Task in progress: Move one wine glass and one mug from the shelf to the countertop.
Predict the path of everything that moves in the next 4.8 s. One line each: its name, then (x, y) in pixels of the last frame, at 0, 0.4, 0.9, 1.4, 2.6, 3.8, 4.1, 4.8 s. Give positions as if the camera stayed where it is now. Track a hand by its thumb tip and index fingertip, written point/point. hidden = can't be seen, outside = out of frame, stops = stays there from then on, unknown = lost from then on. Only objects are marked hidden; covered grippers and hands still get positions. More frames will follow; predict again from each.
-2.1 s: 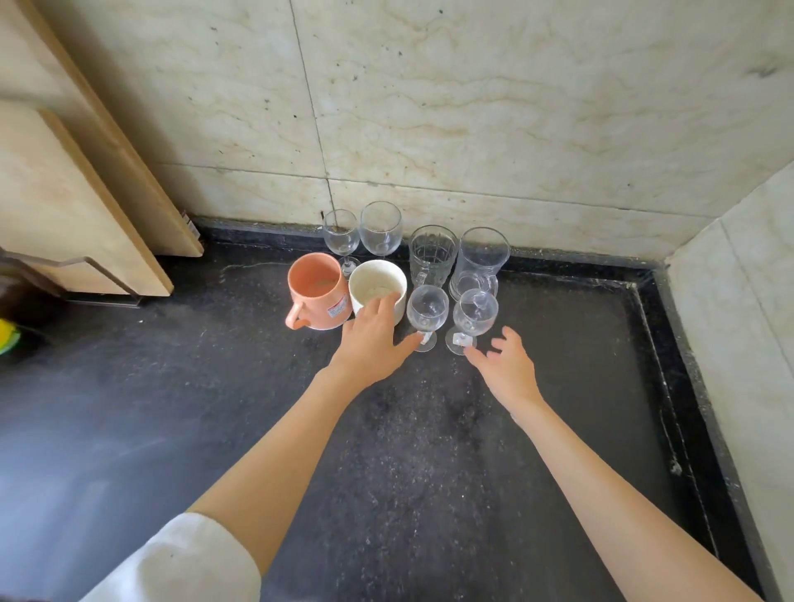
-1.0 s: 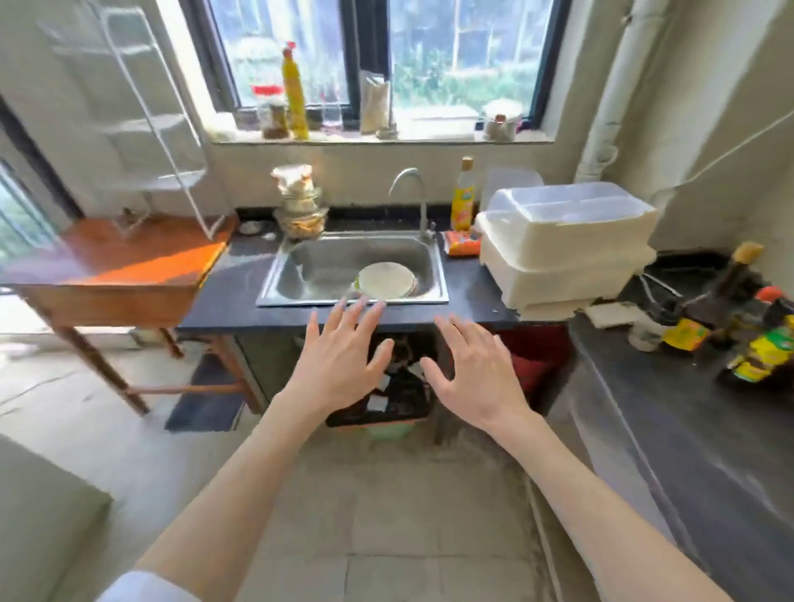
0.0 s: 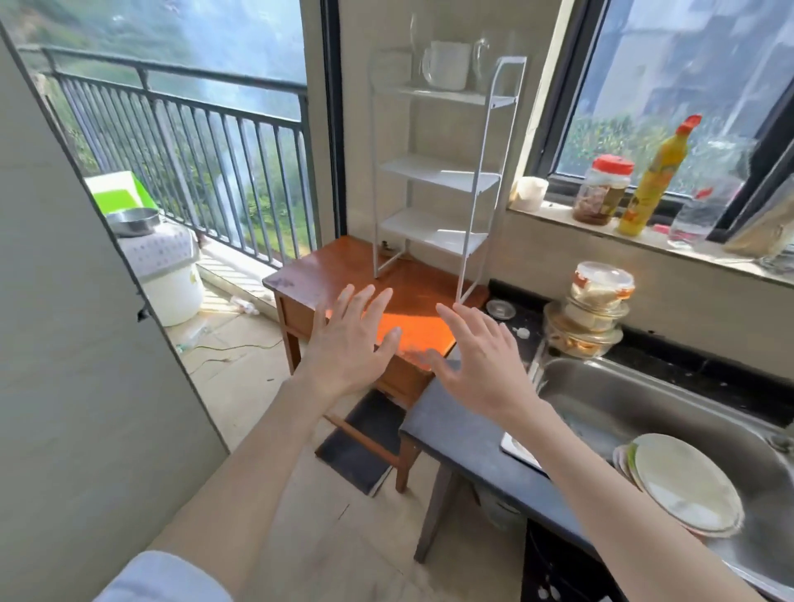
clear stemmed wine glass: (421, 47) (421, 47) (421, 47) (421, 47) (406, 31) (487, 197) outside hidden
white mug with purple print: (448, 65) (448, 65) (448, 65) (448, 65) (437, 62) (554, 226) outside hidden
left hand: (394, 325)/(387, 285) (347, 209)/(348, 182) (383, 126)/(385, 99) (409, 57)/(409, 29) (419, 8)/(405, 0) (520, 163)/(534, 135) outside unknown
right hand: (427, 348)/(438, 302) (364, 229)/(382, 199) (400, 130)/(416, 101) (432, 63)/(437, 58) (437, 51)/(428, 62) (589, 208)/(537, 237) unknown

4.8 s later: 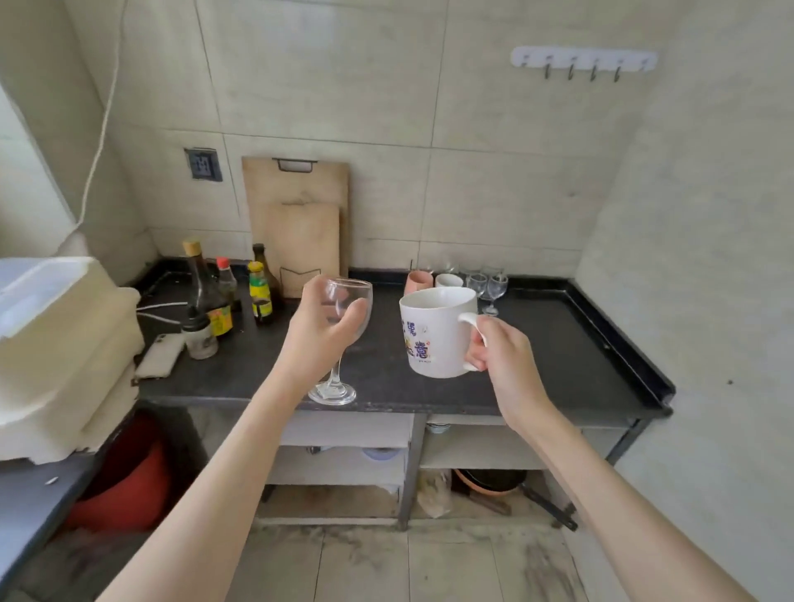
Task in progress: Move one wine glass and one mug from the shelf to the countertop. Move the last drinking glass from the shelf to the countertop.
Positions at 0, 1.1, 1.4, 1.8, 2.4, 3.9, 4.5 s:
clear stemmed wine glass: (341, 338) (428, 299) (427, 297) (424, 296) (423, 297) hidden hidden
white mug with purple print: (439, 331) (467, 298) (454, 300) (449, 302) (447, 306) hidden hidden
left hand: (360, 298)/(348, 284) (437, 293)/(421, 283) (436, 295)/(423, 285) (432, 300)/(422, 286) (427, 304)/(413, 289) unknown
right hand: (476, 324)/(490, 344) (477, 304)/(471, 306) (462, 309)/(455, 312) (455, 315)/(449, 316) (460, 315)/(456, 319) outside unknown

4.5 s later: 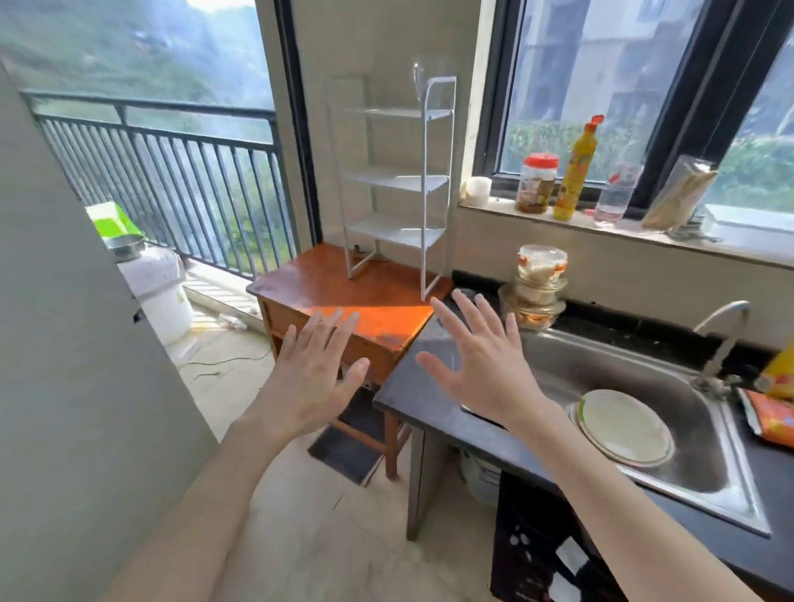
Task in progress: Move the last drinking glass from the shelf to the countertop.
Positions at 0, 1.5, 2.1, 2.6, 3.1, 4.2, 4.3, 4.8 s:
ribbed clear glass with handle: (428, 84) (428, 84) (416, 75) (389, 84) (453, 194) hidden hidden hidden
left hand: (362, 355)/(353, 306) (364, 110)/(373, 94) (365, 114)/(378, 111) (360, 128)/(371, 114) (418, 195)/(440, 178) unknown
right hand: (417, 351)/(430, 293) (385, 87)/(409, 67) (410, 67)/(404, 75) (385, 76)/(374, 90) (437, 189)/(406, 197) unknown

